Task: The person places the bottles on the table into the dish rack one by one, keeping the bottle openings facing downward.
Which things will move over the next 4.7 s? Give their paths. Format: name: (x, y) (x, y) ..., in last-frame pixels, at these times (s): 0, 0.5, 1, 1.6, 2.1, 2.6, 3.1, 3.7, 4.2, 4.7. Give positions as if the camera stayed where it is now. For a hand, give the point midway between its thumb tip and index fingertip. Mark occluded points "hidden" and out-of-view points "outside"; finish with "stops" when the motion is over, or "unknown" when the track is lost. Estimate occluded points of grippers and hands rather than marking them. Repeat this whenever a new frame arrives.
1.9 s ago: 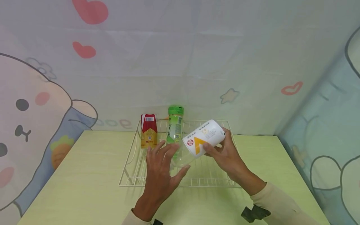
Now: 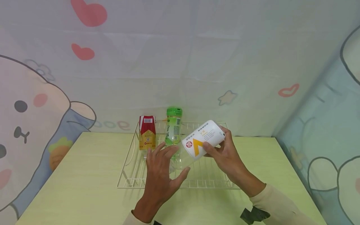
clear plastic bottle with white and yellow label: (199, 142) (199, 141) (204, 137) (210, 132) (213, 129) (216, 127) stops
left hand: (181, 155) (179, 155) (176, 156) (171, 155) (168, 154) (156, 155) (150, 156) (143, 157) (143, 160) (140, 164)
right hand: (205, 134) (207, 132) (212, 129) (218, 123) (221, 119) (223, 117) stops

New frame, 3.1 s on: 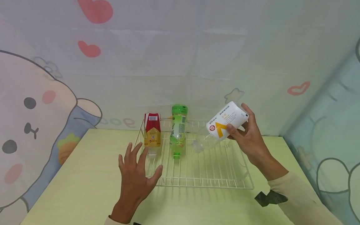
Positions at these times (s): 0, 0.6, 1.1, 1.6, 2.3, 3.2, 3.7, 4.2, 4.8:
clear plastic bottle with white and yellow label: (222, 126) (222, 126) (224, 126) (223, 126) (222, 125) (221, 126) (219, 126) (217, 126) (215, 128)
left hand: (155, 154) (148, 155) (148, 158) (145, 161) (146, 163) stops
right hand: (230, 115) (230, 115) (231, 115) (231, 115) (230, 114) (227, 114) (224, 113) (221, 113) (218, 116)

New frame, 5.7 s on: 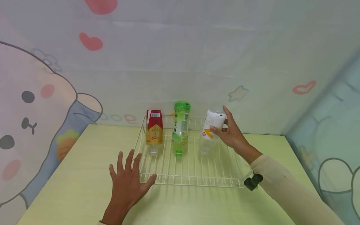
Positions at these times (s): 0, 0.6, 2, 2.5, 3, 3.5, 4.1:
right hand: (214, 116) (213, 117) (208, 117) stops

